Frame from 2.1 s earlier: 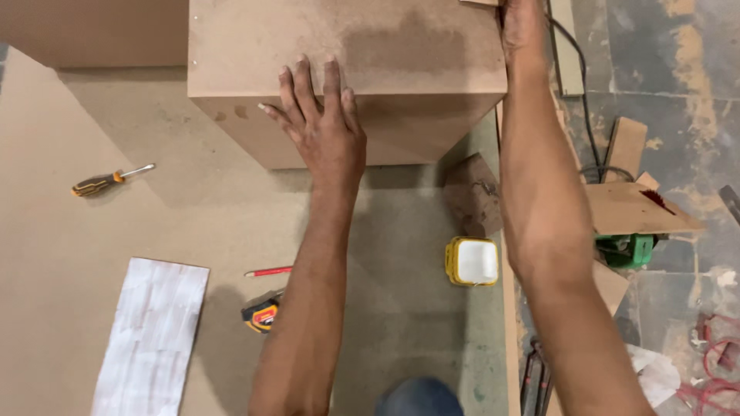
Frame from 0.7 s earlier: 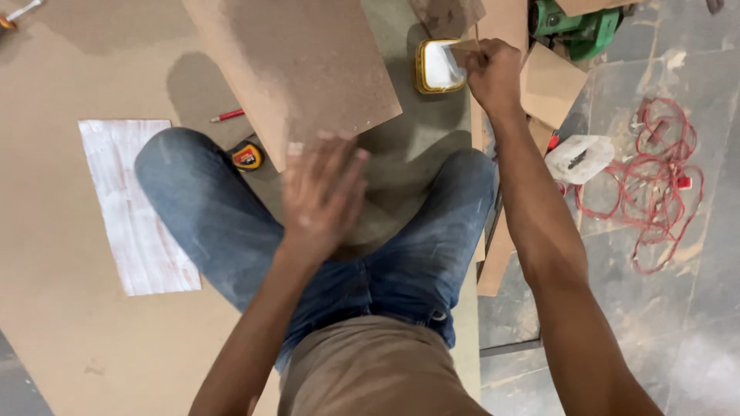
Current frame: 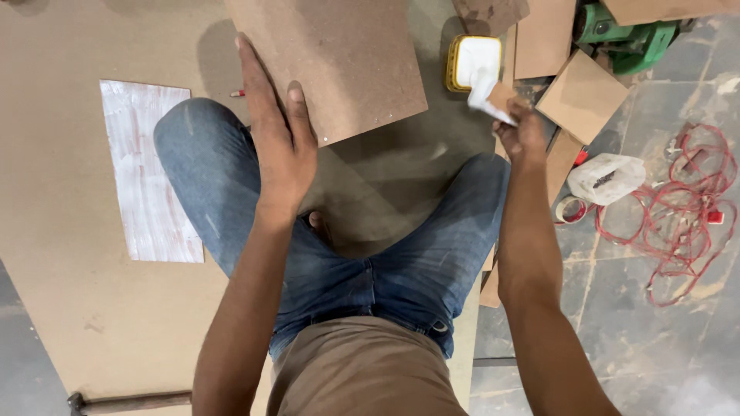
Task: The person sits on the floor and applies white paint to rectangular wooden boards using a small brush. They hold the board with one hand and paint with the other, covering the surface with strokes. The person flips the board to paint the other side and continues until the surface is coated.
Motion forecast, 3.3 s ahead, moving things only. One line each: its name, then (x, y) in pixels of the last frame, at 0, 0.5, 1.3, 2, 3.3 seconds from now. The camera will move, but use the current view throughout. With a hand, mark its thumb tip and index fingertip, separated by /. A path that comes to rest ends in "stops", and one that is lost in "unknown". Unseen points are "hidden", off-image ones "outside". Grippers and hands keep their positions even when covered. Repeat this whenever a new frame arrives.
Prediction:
brown wooden box: (333, 55) (314, 61) (246, 79) (223, 65) (246, 65)
small flat wooden spreader: (495, 99) (532, 56) (318, 111) (267, 3) (287, 163)
left hand: (292, 89)/(243, 51) (271, 65)/(242, 19) (231, 78)/(223, 36) (239, 114)/(236, 73) (245, 120)/(245, 91)
right hand: (514, 101)/(508, 99) (540, 80)/(552, 61) (335, 182)/(317, 135) (310, 31)/(281, 6) (333, 184)/(298, 168)

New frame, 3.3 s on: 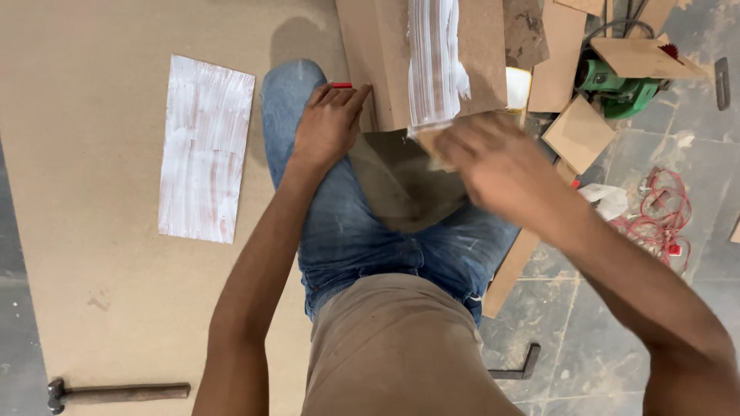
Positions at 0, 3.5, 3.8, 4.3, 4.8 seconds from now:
brown wooden box: (428, 55) (469, 44) stops
small flat wooden spreader: (431, 141) hidden (487, 134) (502, 31) outside
left hand: (356, 110)/(365, 85) (334, 118)/(350, 89) (333, 115)/(350, 86) (334, 116)/(349, 85) (335, 110)/(352, 82)
right hand: (467, 163)/(444, 145) (513, 3)/(508, 6) (526, 155)/(493, 132) (521, 75)/(513, 34) (521, 37)/(498, 24)

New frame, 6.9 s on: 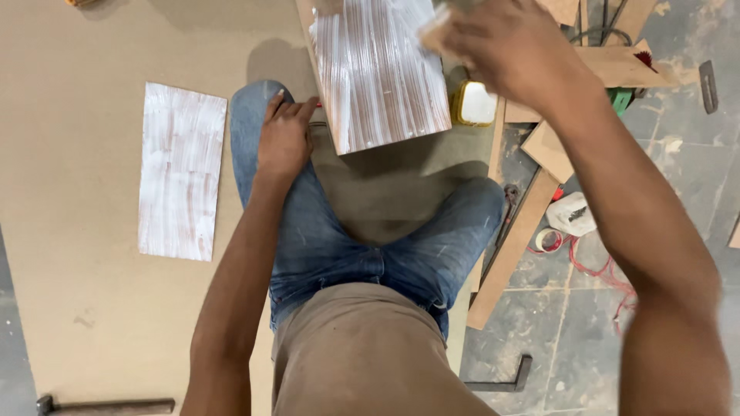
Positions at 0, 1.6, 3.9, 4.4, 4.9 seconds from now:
small flat wooden spreader: hidden hidden (416, 168) (440, 127) (435, 31)
left hand: (304, 126)/(316, 99) (301, 107)/(303, 89) stops

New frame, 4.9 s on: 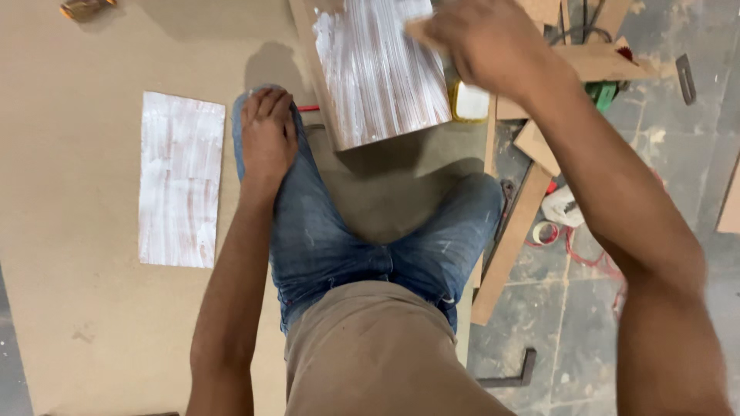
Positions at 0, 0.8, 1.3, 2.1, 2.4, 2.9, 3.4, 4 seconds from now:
brown wooden box: (372, 64) (372, 64) (407, 12) outside outside (439, 5) outside outside
small flat wooden spreader: (422, 31) (480, 91) (505, 116) (546, 54) (473, 37) (533, 67) (504, 85) (494, 128)
left hand: (288, 115)/(291, 98) (292, 120)/(294, 103) outside (263, 40)/(270, 22) (228, 59)/(244, 30) (333, 91)/(346, 72) (379, 84)/(373, 112) (400, 103)/(397, 91)
right hand: (456, 53)/(431, 38) outside (507, 142)/(501, 127) (539, 79)/(523, 66) (464, 35)/(453, 16) (537, 80)/(535, 75) (515, 88)/(510, 79) (505, 134)/(501, 133)

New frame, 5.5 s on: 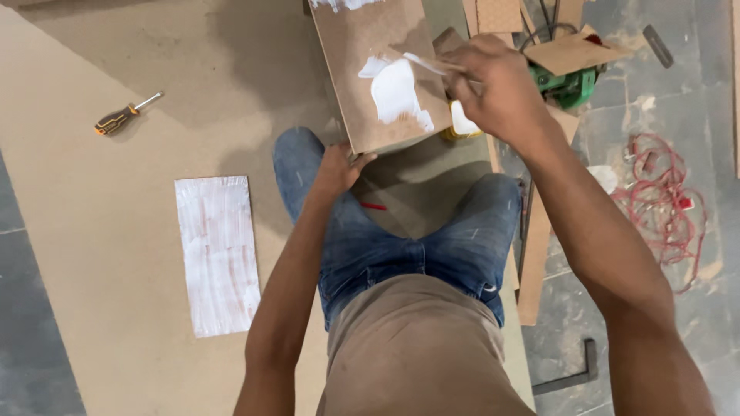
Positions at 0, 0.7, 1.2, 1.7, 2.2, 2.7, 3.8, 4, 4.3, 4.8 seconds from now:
brown wooden box: (376, 58) (370, 40) (398, 2) (376, 25) (367, 18) stops
small flat wooden spreader: (430, 66) (424, 82) (424, 34) (408, 100) (403, 6) (434, 126) (413, 139) (405, 29) (403, 51) outside
left hand: (375, 153)/(365, 144) (371, 151)/(371, 141) (368, 164)/(368, 149) (368, 154)/(367, 147) (355, 154)/(360, 140) (347, 151)/(348, 143) (346, 154)/(346, 148) (347, 151)/(346, 146) (343, 152)/(344, 143) (317, 144)/(315, 131)
right hand: (457, 75)/(448, 53) (456, 100)/(433, 85) (435, 72)/(429, 43) (439, 112)/(406, 95) (414, 27)/(405, 3) (463, 139)/(437, 123) (447, 144)/(417, 136) (430, 45)/(408, 25) (429, 85)/(410, 51) outside

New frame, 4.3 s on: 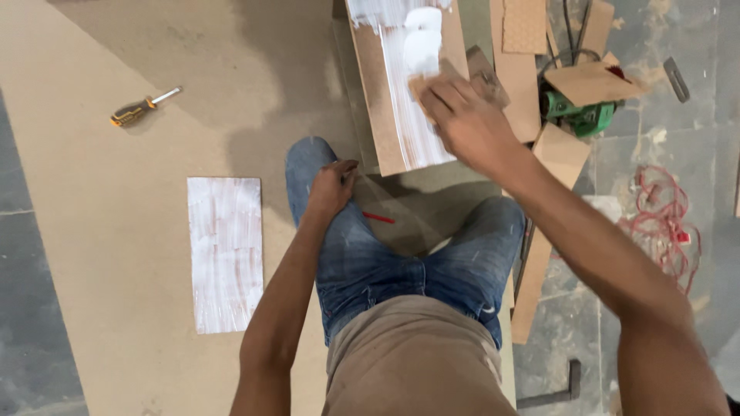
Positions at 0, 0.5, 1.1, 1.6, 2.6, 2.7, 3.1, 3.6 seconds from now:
small flat wooden spreader: (421, 89) outside (419, 113) (377, 81) (367, 44) (362, 88) (381, 94) (362, 136)
left hand: (354, 175)/(355, 166) (329, 165)/(328, 152) (340, 175)/(340, 164) stops
right hand: (443, 123)/(427, 90) (426, 30)/(408, 11) (441, 116)/(423, 102) (400, 73)/(384, 64) (399, 60)/(373, 55) (395, 95)/(372, 85) (403, 103)/(383, 85) (386, 145)/(364, 127)

